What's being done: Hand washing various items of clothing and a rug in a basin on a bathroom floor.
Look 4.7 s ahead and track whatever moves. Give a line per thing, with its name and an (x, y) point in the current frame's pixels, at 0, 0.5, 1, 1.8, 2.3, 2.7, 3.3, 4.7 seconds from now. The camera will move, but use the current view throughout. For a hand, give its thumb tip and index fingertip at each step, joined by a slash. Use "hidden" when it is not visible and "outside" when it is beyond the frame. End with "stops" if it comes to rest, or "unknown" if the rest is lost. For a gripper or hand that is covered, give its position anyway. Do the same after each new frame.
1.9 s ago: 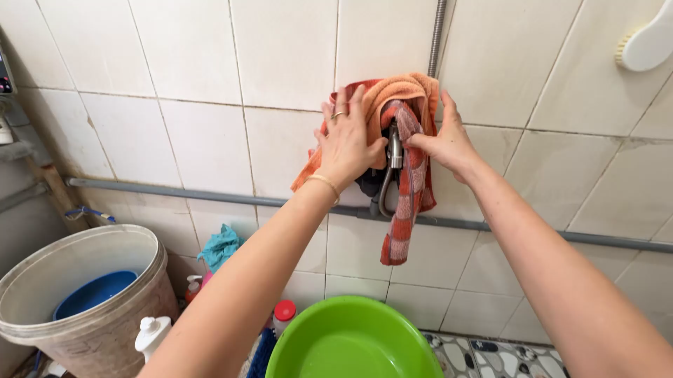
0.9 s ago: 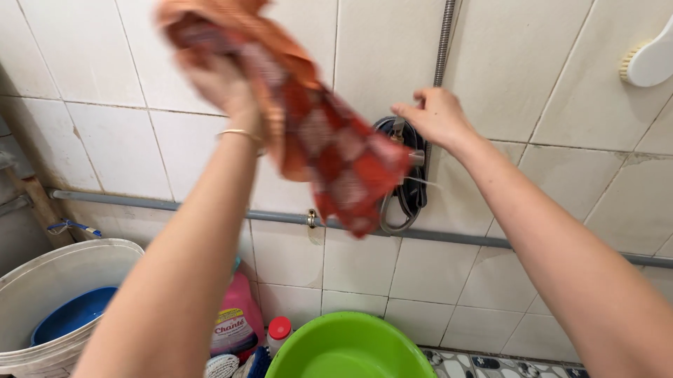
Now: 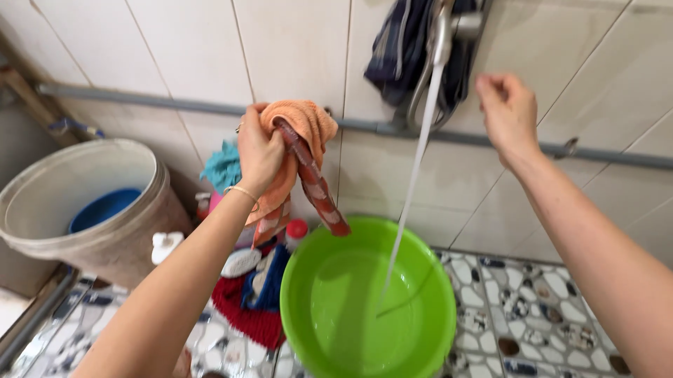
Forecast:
orange and red checked towels: (294, 158) (283, 193) (280, 204) (333, 272) stops
left hand: (276, 129)/(267, 108) (267, 157)/(254, 142) (259, 158)/(243, 147) (310, 207)/(309, 198) (383, 252)/(385, 250) (383, 249)/(388, 260) (367, 248)/(376, 249) (379, 115)/(376, 106)
right hand: (478, 82)/(478, 86) (449, 203)/(449, 200) (325, 230)/(324, 229) (355, 232)/(348, 230) (383, 254)/(380, 253) (390, 264)/(390, 268) (380, 246)/(372, 247) (461, 93)/(461, 84)

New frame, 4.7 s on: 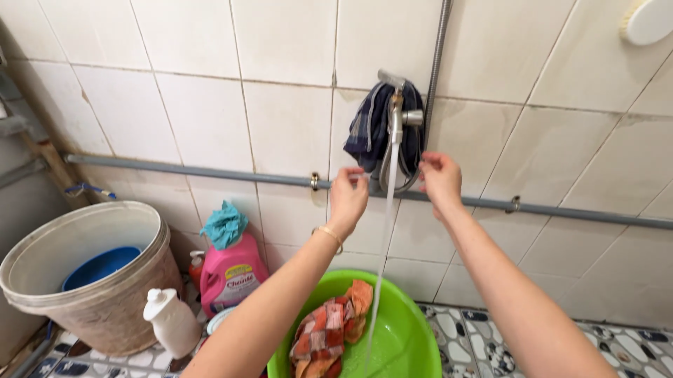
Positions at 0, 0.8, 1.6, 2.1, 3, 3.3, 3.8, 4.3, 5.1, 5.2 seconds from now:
orange and red checked towels: (330, 331) (330, 331) (330, 331) (330, 331) (330, 331) (330, 331) (330, 321) (355, 361) (348, 375) (343, 371)
dark navy plaid cloth: (376, 128) (388, 132) (389, 93) outside (349, 256) (339, 296) (332, 293) (355, 335) outside (390, 375)
left hand: (362, 178)/(360, 172) (379, 121)/(357, 97) (377, 69)/(370, 61) outside (338, 243)/(330, 231) (324, 311)/(307, 286) (330, 358)/(328, 312) outside/(349, 369) (323, 351)/(317, 337) outside/(338, 365)
right hand: (421, 163)/(422, 156) (387, 78)/(405, 53) (404, 92)/(416, 83) outside (366, 242)/(369, 232) (369, 303)/(375, 286) (349, 341)/(345, 298) outside/(368, 351) (376, 368)/(386, 346) outside

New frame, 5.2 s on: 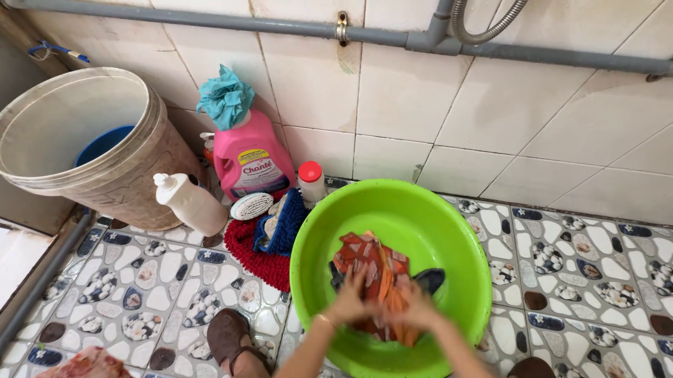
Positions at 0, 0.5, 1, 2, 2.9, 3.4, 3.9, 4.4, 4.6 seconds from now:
orange and red checked towels: (373, 278) (387, 277) (365, 260) (361, 288) stops
dark navy plaid cloth: (426, 281) (358, 317) (396, 323) (380, 294) (386, 225) (368, 224) stops
small translucent detergent jar: (312, 189) (312, 189) (312, 189) (312, 189) (312, 189) (312, 183) (339, 182) (397, 261) (411, 262)
red jar lid: (310, 172) (310, 172) (310, 172) (310, 172) (310, 172) (312, 167) (343, 163) (407, 233) (419, 244)
left hand: (382, 313)/(365, 262) (362, 232)/(362, 245) (378, 335)/(376, 297) (375, 265)/(373, 271) (332, 191)/(330, 186) (315, 180)/(308, 160) (340, 182)/(348, 145) (415, 255)/(413, 214) (436, 269)/(417, 227)
right hand: (385, 320)/(399, 279) (427, 256)/(425, 258) (385, 325)/(398, 293) (391, 309)/(388, 303) (378, 250)/(392, 242) (374, 239)/(376, 235) (355, 214)/(377, 174) (384, 261)/(408, 224) (390, 269)/(422, 234)

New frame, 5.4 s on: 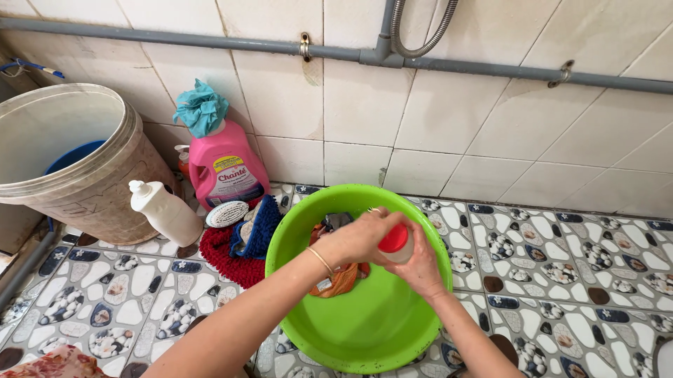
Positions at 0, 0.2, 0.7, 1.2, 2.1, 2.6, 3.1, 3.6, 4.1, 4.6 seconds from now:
small translucent detergent jar: (396, 250) (400, 252) (404, 252) (415, 257) (423, 254) (421, 253) (418, 256) (417, 252) (412, 252) (411, 250)
red jar lid: (393, 237) (395, 234) (346, 227) (322, 224) (321, 221) (328, 215) (344, 209) (391, 205) (388, 214) (381, 222)
left hand: (391, 263)/(399, 221) (402, 254)/(385, 219) (355, 219)/(342, 231) (326, 214)/(316, 220) (330, 220)/(326, 221) (335, 217)/(327, 213) (349, 205)/(340, 207) (392, 200)/(388, 203) (391, 207)/(385, 213) (374, 207)/(382, 222)
right hand: (381, 262)/(403, 220) (385, 264)/(404, 225) (397, 270)/(411, 229) (416, 279)/(418, 235) (422, 276)/(427, 233) (420, 273)/(427, 232) (420, 276)/(423, 234) (408, 274)/(423, 231) (404, 272)/(421, 231) (403, 269)/(422, 230)

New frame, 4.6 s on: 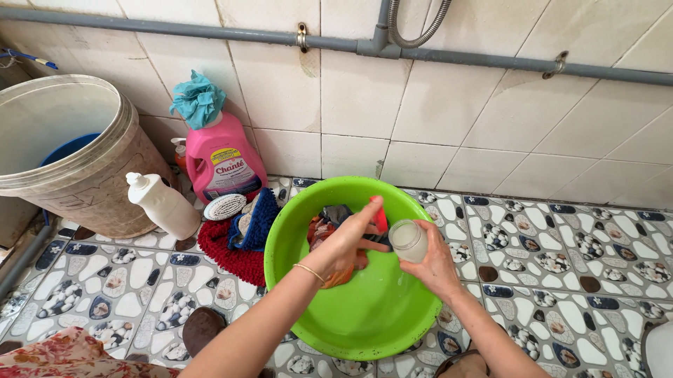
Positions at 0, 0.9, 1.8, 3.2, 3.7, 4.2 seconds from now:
small translucent detergent jar: (408, 242) (400, 251) (398, 255) stops
red jar lid: (379, 213) (388, 236) (388, 244) (384, 244) stops
left hand: (372, 199)/(379, 214) (401, 255)/(369, 241) (379, 265)/(396, 226) (377, 270)/(391, 226) (389, 266)/(376, 228) (388, 270)/(381, 230)
right hand: (400, 260)/(419, 222) (393, 268)/(403, 225) (389, 271)/(399, 230) (388, 275)/(396, 233) stops

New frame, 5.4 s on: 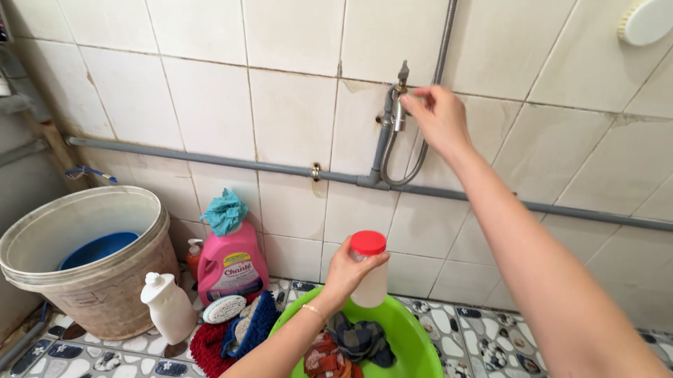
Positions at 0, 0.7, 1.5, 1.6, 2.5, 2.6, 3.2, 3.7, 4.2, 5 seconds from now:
orange and red checked towels: (328, 360) (328, 360) (328, 360) (328, 360) (328, 360) (328, 360) (328, 360) (336, 295) (335, 280) (350, 288)
dark navy plaid cloth: (363, 339) (363, 339) (363, 339) (363, 339) (363, 339) (363, 339) (363, 339) (359, 337) (342, 332) (356, 333)
small translucent detergent jar: (369, 277) (389, 218) (386, 207) (386, 206) (305, 263) (305, 270) (302, 287) stops
red jar lid: (368, 243) (389, 185) (387, 182) (388, 181) (305, 248) (304, 256) (301, 274) stops
left hand: (384, 257)/(372, 242) (407, 194)/(391, 186) (406, 194)/(384, 180) (406, 192)/(381, 179) (317, 254)/(298, 241) (315, 262)/(298, 249) (317, 279)/(310, 261) (342, 344)/(348, 322) (315, 322)/(326, 301) (332, 324)/(344, 299)
right hand: (403, 100)/(415, 96) (406, 75)/(406, 76) (404, 68)/(414, 69) (407, 67)/(413, 68) (359, 305)/(359, 301) (368, 324)/(367, 319) outside outside outside outside

